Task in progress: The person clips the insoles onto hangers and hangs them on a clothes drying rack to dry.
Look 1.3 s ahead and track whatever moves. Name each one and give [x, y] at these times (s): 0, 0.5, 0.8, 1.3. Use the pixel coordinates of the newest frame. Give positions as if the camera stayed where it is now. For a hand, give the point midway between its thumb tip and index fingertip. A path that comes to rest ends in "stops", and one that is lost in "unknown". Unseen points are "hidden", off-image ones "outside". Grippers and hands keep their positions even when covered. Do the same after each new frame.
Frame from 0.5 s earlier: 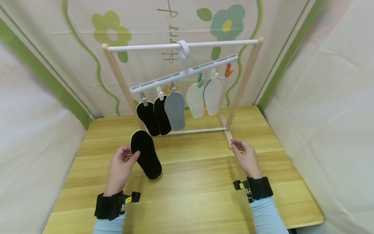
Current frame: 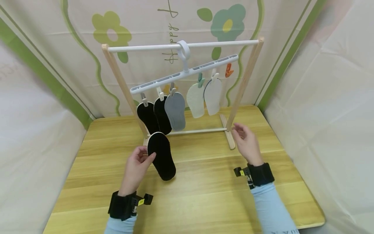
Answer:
black insole: [162, 156] [170, 157] [171, 158] [175, 160]
left hand: [151, 154] [160, 155] [162, 156] [167, 158]
right hand: [235, 127] [232, 87] [231, 71] [225, 64]

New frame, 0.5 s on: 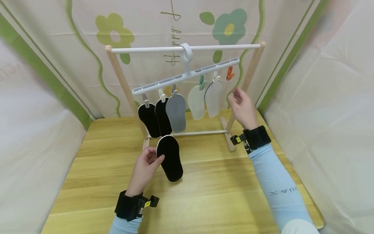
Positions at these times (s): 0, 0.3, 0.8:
right hand: [233, 89] [232, 73] [227, 67]

